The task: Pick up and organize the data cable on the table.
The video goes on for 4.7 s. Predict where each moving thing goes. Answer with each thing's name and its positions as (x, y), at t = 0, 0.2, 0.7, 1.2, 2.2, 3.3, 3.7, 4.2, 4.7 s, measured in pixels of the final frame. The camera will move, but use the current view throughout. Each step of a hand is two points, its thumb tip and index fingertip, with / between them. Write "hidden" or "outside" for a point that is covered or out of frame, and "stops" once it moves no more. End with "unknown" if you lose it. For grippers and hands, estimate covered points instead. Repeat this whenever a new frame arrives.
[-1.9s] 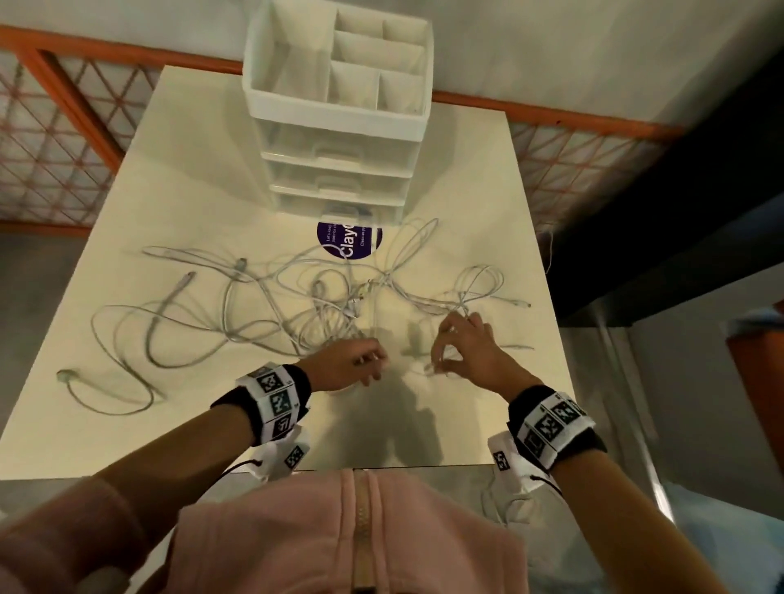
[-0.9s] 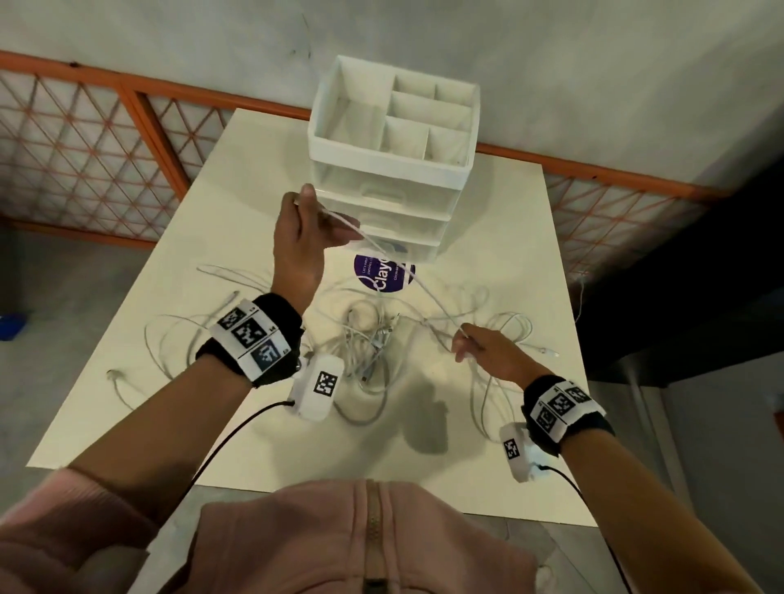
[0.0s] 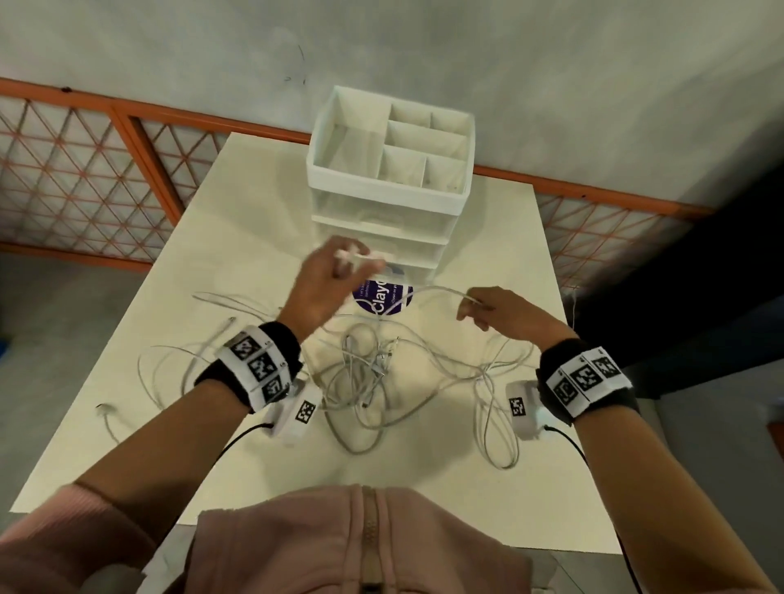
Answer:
bunch of white data cables: (423, 287) (416, 286) (375, 268) (374, 228) (365, 274) (380, 299) (348, 315) (384, 284) (375, 270)
left hand: (380, 261)/(368, 255) (410, 292)/(413, 292) (252, 234)/(255, 252) (267, 256)/(261, 271) (340, 269)/(331, 270) (379, 275)/(393, 305) (355, 213)/(352, 243) (372, 306)/(366, 311) (281, 280)/(280, 275)
right hand: (465, 307)/(461, 319) (419, 287)/(419, 298) (473, 320)/(469, 328) (504, 231)/(492, 226) (400, 306)/(398, 304) (374, 283)/(398, 246) (343, 357)/(345, 356) (394, 283)/(399, 302) (459, 278)/(466, 302)

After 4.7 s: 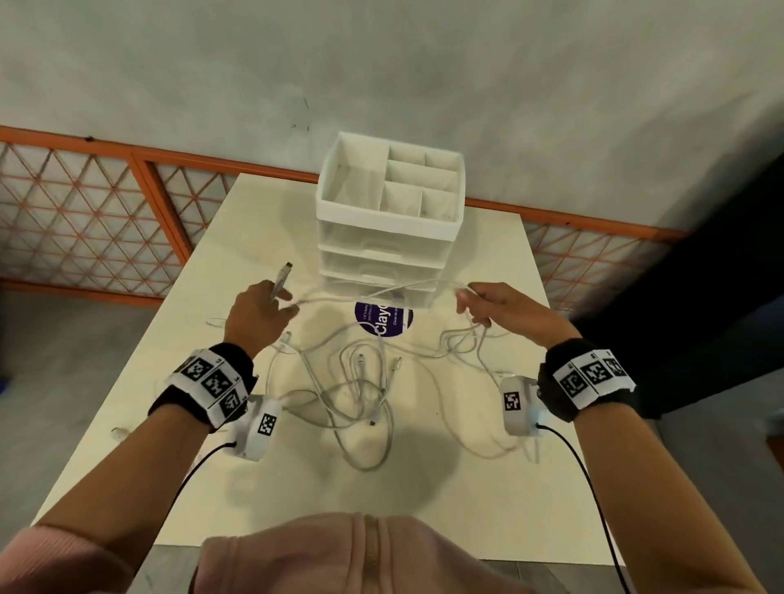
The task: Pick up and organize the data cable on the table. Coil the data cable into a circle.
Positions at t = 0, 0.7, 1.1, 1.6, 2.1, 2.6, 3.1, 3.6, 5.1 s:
bunch of white data cables: (380, 291) (408, 295) (383, 284) (351, 305) (355, 315) (364, 311) (365, 287) (362, 283) (400, 260)
left hand: (293, 303)/(291, 299) (400, 282)/(407, 289) (298, 230)/(301, 243) (280, 267)/(269, 274) (323, 295)/(306, 306) (368, 313)/(356, 338) (392, 312)/(367, 306) (374, 239)/(375, 280) (315, 280)/(302, 297)
right hand: (457, 295)/(464, 318) (426, 304)/(441, 318) (471, 331)/(468, 344) (437, 315)/(448, 300) (363, 413)/(358, 404) (370, 311)/(373, 311) (390, 300)/(393, 271) (351, 338)/(335, 299) (471, 253)/(492, 253)

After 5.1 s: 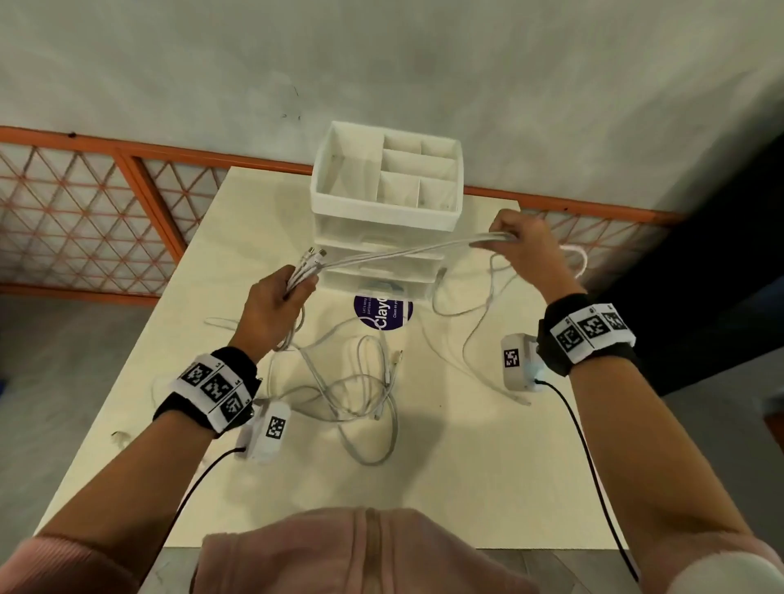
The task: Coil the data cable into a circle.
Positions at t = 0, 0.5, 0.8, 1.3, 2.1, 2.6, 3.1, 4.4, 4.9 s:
bunch of white data cables: (398, 252) (384, 256) (373, 261) (397, 280) (406, 254) (417, 279) (409, 279) (398, 252) (437, 234)
left hand: (312, 276)/(300, 294) (289, 266)/(283, 289) (280, 279)/(268, 289) (393, 279)/(406, 295) (359, 232)/(336, 256) (386, 260)/(378, 272) (366, 249)/(358, 248) (358, 202)/(347, 199) (419, 242)/(415, 228)
right hand: (471, 244)/(493, 243) (460, 268)/(497, 279) (450, 277)/(474, 294) (399, 294)/(408, 302) (486, 240)/(479, 262) (472, 285)/(467, 299) (504, 284)/(510, 290) (517, 327)/(499, 325) (453, 246)/(449, 254)

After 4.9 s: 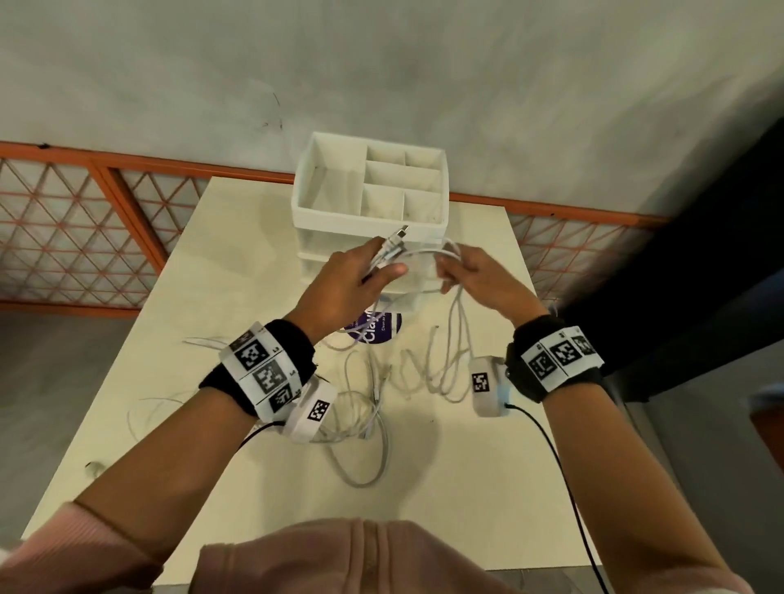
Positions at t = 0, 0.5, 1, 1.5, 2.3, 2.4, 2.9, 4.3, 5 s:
bunch of white data cables: (423, 250) (390, 344) (333, 346) (324, 347) (346, 348) (346, 347) (354, 335) (374, 249) (370, 222)
left hand: (403, 261)/(400, 244) (325, 259)/(289, 286) (312, 250)/(306, 276) (316, 267)/(304, 285) (296, 250)/(318, 291) (303, 249)/(337, 293) (361, 280)/(360, 304) (349, 252)/(347, 272) (281, 287)/(270, 294)
right hand: (440, 260)/(435, 270) (486, 345)/(481, 332) (377, 366)/(364, 364) (345, 392)/(335, 387) (402, 254)/(390, 240) (387, 272)/(372, 260) (379, 235)/(375, 236) (380, 287)/(403, 298) (453, 206)/(465, 221)

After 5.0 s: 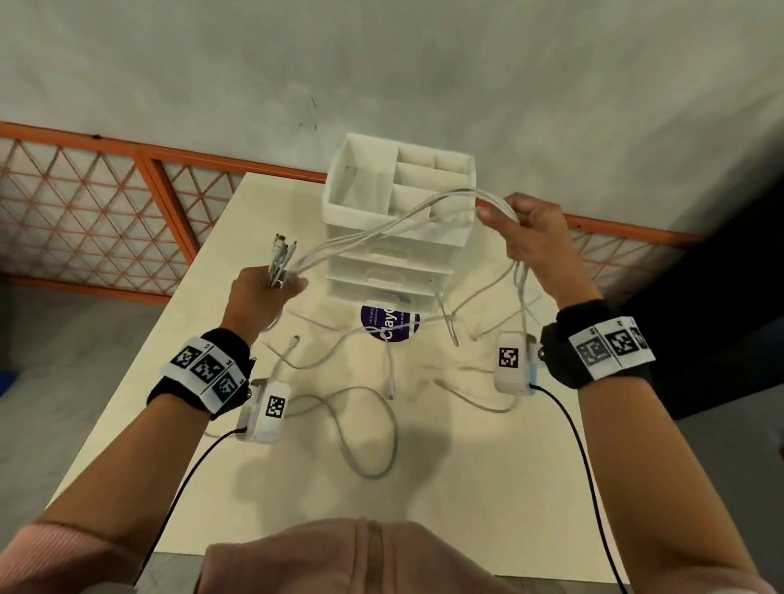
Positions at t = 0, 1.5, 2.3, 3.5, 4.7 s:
bunch of white data cables: (398, 220) (383, 249) (377, 351) (366, 325) (381, 274)
left hand: (308, 278)/(297, 285) (289, 213)/(287, 219) (337, 333)/(335, 331) (375, 275)/(372, 296) (379, 299)/(366, 275)
right hand: (481, 208)/(491, 223) (493, 298)/(498, 316) (432, 341)/(429, 328) (369, 323)/(372, 323) (383, 281)/(403, 297)

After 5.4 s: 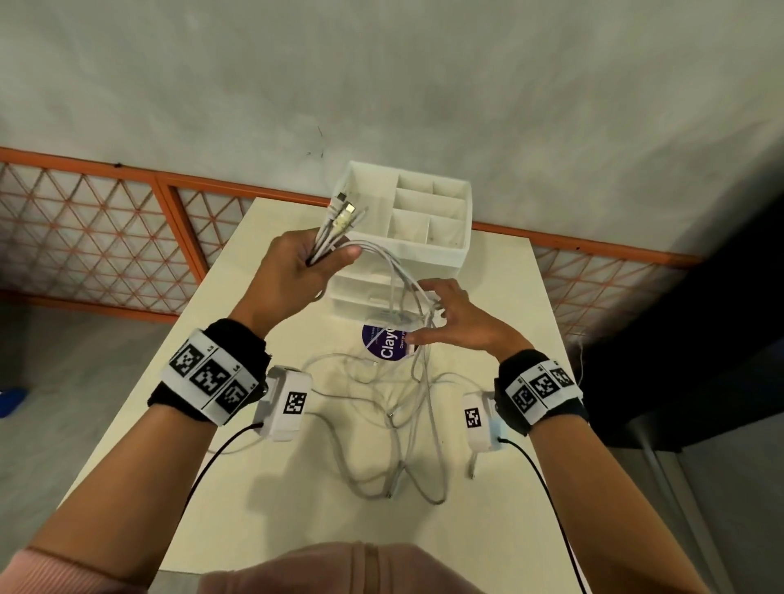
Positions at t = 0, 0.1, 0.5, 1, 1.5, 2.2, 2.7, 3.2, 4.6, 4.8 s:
bunch of white data cables: (402, 272) (405, 272) (402, 269) (417, 309) (396, 277) (408, 267) (403, 254) (379, 283) (352, 298) (353, 305)
thick grey data cable: (371, 496) (371, 496) (371, 496) (371, 496) (371, 496) (371, 496) (371, 496) (371, 496) (353, 480) (356, 494)
left hand: (355, 248)/(329, 272) (356, 246)/(324, 269) (331, 218)/(306, 252) (374, 263)/(345, 283) (332, 242)/(331, 260) (401, 287)/(395, 246) (315, 218)/(314, 229) (312, 277)/(296, 284) (356, 300)/(359, 332) (363, 307)/(369, 344)
right hand: (407, 340)/(409, 296) (419, 335)/(421, 285) (461, 346)/(446, 345) (457, 351)/(493, 259) (412, 339)/(423, 348) (417, 243)/(407, 284) (446, 345)/(464, 358) (436, 359)/(446, 333) (373, 286)/(377, 262) (376, 301)/(369, 279)

